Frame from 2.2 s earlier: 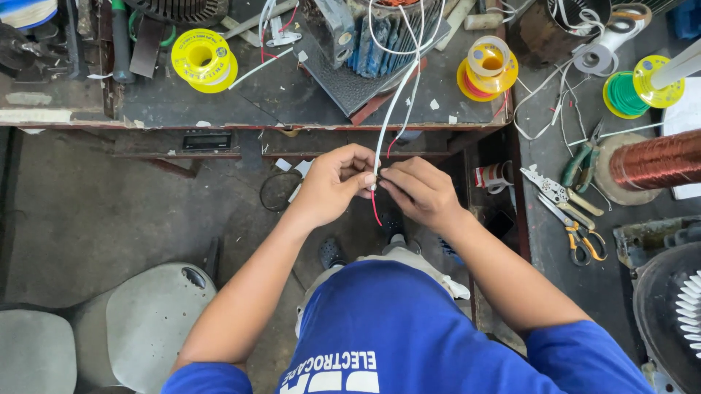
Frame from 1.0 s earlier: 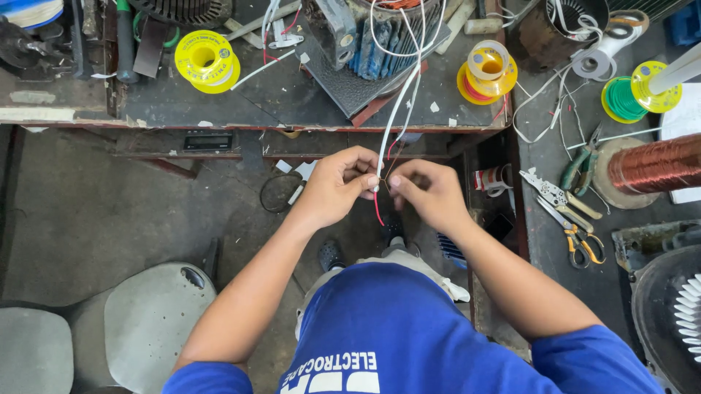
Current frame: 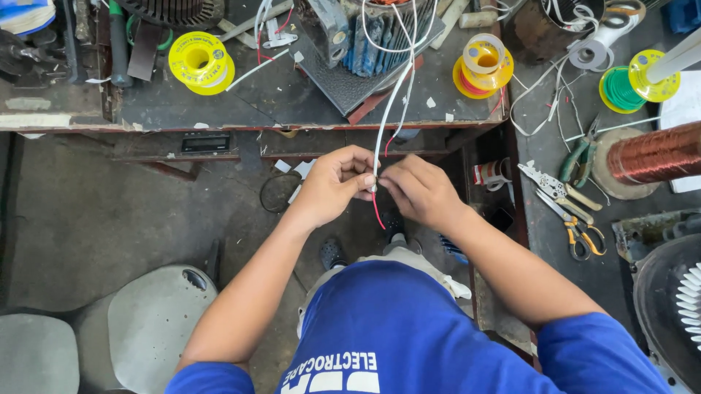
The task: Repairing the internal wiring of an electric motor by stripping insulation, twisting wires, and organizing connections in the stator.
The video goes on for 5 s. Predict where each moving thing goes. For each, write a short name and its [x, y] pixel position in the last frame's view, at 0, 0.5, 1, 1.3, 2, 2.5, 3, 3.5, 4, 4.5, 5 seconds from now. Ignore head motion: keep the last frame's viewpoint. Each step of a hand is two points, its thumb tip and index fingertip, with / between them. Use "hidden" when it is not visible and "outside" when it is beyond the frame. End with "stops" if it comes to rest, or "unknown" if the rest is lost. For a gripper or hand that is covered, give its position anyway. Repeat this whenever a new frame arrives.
white-sleeved lead wire with red tip: [384, 118] [384, 119] [387, 110] [393, 103] [400, 113] [430, 122] [436, 118] stops
green-handled needle-nose pliers: [580, 153] [580, 153] [580, 153] [580, 153] [583, 151] [630, 156] [541, 161] [531, 163] [528, 159] stops
left hand: [374, 176]/[377, 166] [372, 177]/[375, 167] [364, 191]/[367, 173] [369, 195]/[371, 179] [400, 204]/[399, 193] [436, 202]/[436, 188] [445, 197]/[441, 182] [443, 191]/[439, 176] [443, 187]/[439, 173] stops
right hand: [383, 177]/[382, 176] [383, 180]/[383, 173] [374, 185]/[374, 194] [376, 195]/[377, 200] [559, 167]/[588, 166] [590, 189]/[601, 181] [589, 136]/[588, 157] [579, 135]/[581, 157] [586, 132]/[580, 150] [578, 129]/[579, 149] [580, 128]/[579, 152]

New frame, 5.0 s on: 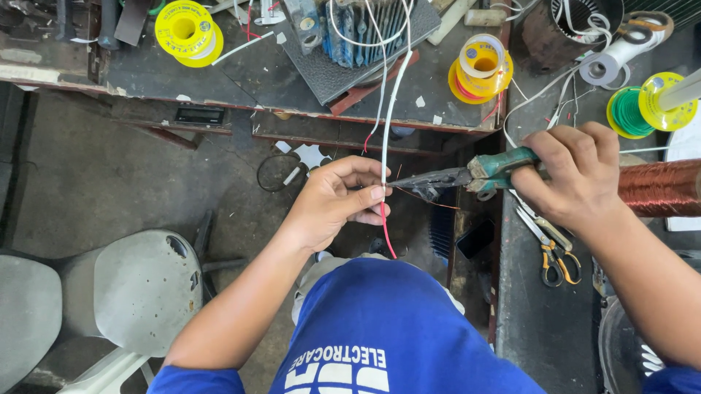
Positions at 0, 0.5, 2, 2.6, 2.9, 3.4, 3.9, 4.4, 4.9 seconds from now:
white-sleeved lead wire with red tip: [388, 116] [385, 116] [380, 94] [383, 91] [389, 90] [378, 90] [364, 87] [376, 86] [372, 96]
green-handled needle-nose pliers: [473, 174] [466, 175] [571, 205] stops
left hand: [382, 191]/[386, 174] [380, 190]/[382, 174] [368, 171]/[375, 161] [373, 170]/[379, 161] [369, 164]/[373, 157] [356, 178]/[361, 171] [353, 183]/[353, 174] [370, 183]/[369, 178] [368, 183]/[370, 178]
right hand: [532, 150]/[530, 176] [515, 165]/[521, 170] [378, 185]/[374, 180] [374, 172]/[372, 168] [379, 165]/[380, 175] [355, 172]/[367, 179] [500, 174]/[499, 174] [561, 217]/[561, 208] [534, 202]/[541, 192]

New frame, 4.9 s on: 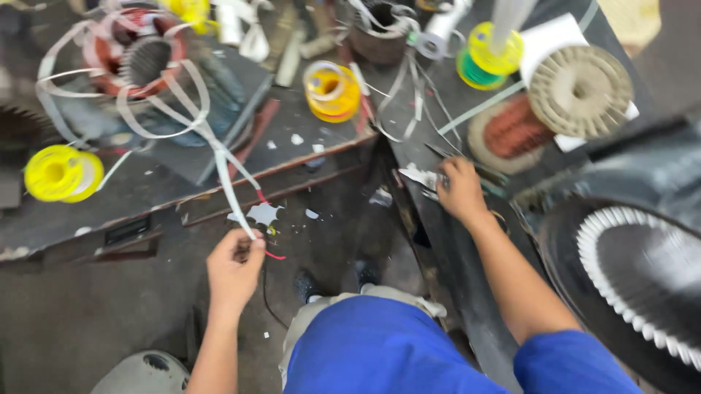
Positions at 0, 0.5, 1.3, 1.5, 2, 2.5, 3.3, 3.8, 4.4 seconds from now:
white-sleeved lead wire with red tip: [222, 166] [211, 168] [191, 144] [209, 137] [200, 161] [231, 150] [232, 135] [230, 144] [223, 150]
left hand: [259, 241]/[258, 235] [245, 236]/[246, 230] [188, 220]/[201, 207] [194, 206]/[208, 192] [242, 208]/[243, 198] [254, 157]/[272, 142] [288, 183]/[294, 179] [296, 181]/[303, 181] [329, 177]/[326, 183]
right hand: [438, 182]/[439, 170] [247, 240]/[234, 216] [206, 205]/[204, 178] [229, 194]/[221, 168] [296, 150]/[274, 140] [373, 105]/[350, 105] [352, 123]/[342, 122] [343, 117]/[339, 113] [402, 74]/[398, 71]

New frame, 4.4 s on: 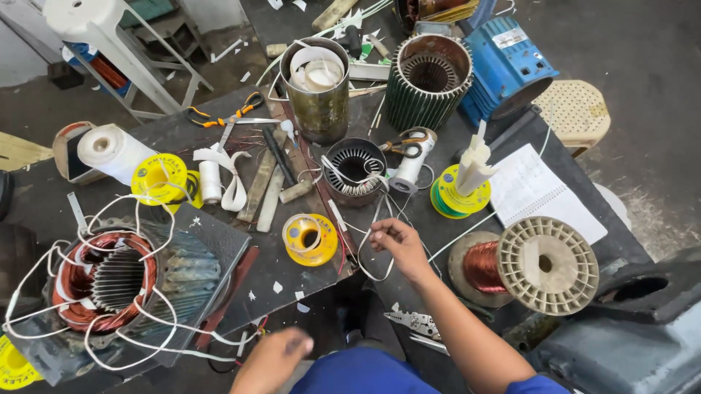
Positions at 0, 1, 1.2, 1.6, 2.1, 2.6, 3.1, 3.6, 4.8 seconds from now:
beige-handled combination pliers: hidden hidden hidden outside outside outside outside [366, 59] [329, 372]
left hand: [310, 343]/[308, 342] [288, 29]/[292, 27] [296, 28]/[300, 25] [326, 33]/[331, 29] [328, 50]/[328, 44] [320, 51]/[323, 52] [310, 46]/[315, 47] [283, 9]/[292, 8] [257, 383]/[259, 369]
right hand: [375, 234]/[371, 230] [379, 87]/[388, 70] [367, 53]/[380, 38] [353, 16]/[377, 8] [362, 21]/[385, 3] [376, 2]/outside [361, 16]/[355, 27] [391, 80]/[386, 102] [347, 377]/[344, 382]

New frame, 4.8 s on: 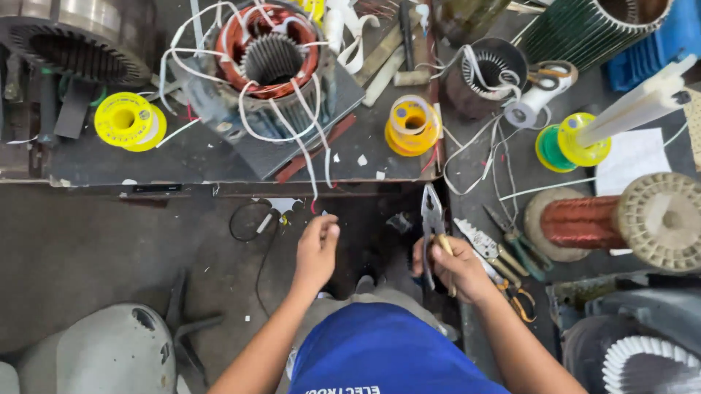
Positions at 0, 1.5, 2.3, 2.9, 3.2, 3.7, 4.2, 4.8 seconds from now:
white-sleeved lead wire with red tip: [305, 153] [343, 165] [341, 171] [323, 165] [316, 155] [296, 168] [279, 180] [323, 161]
beige-handled combination pliers: [434, 228] [396, 239] [399, 249] [554, 83] outside outside outside hidden
left hand: [334, 227]/[335, 219] [356, 247]/[352, 240] [357, 253]/[351, 244] [336, 251]/[337, 254] [335, 234]/[336, 236] unknown
right hand: [431, 247]/[422, 252] [424, 224]/[425, 231] [446, 261]/[435, 257] [543, 105]/[538, 93] outside outside outside [392, 188]/[390, 183]

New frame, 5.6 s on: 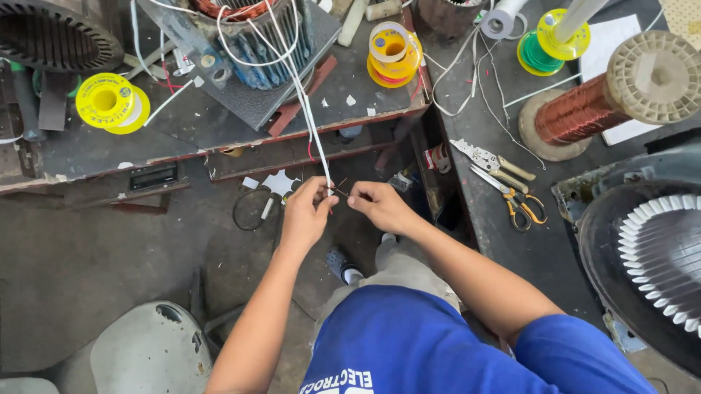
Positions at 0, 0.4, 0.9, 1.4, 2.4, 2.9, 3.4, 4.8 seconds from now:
white-sleeved lead wire with red tip: [310, 120] [312, 123] [312, 115] [316, 113] [316, 113] [299, 102] [302, 104] [328, 92]
silver wire stripper with beige handles: [491, 164] [491, 164] [491, 164] [491, 164] [492, 164] [490, 163] [490, 159] [368, 183]
left hand: [332, 199]/[332, 187] [340, 203]/[336, 189] [326, 190]/[333, 193] [335, 186]/[341, 191] [351, 184]/[352, 179] [352, 170]/[352, 168] [353, 160]/[353, 159] [353, 171]/[354, 168]
right hand: [352, 198]/[352, 206] [358, 197]/[357, 178] [336, 195]/[335, 190] [358, 193]/[360, 192] [502, 183]/[509, 160] [498, 183]/[505, 165] [497, 176]/[495, 182] [373, 206]/[386, 220]

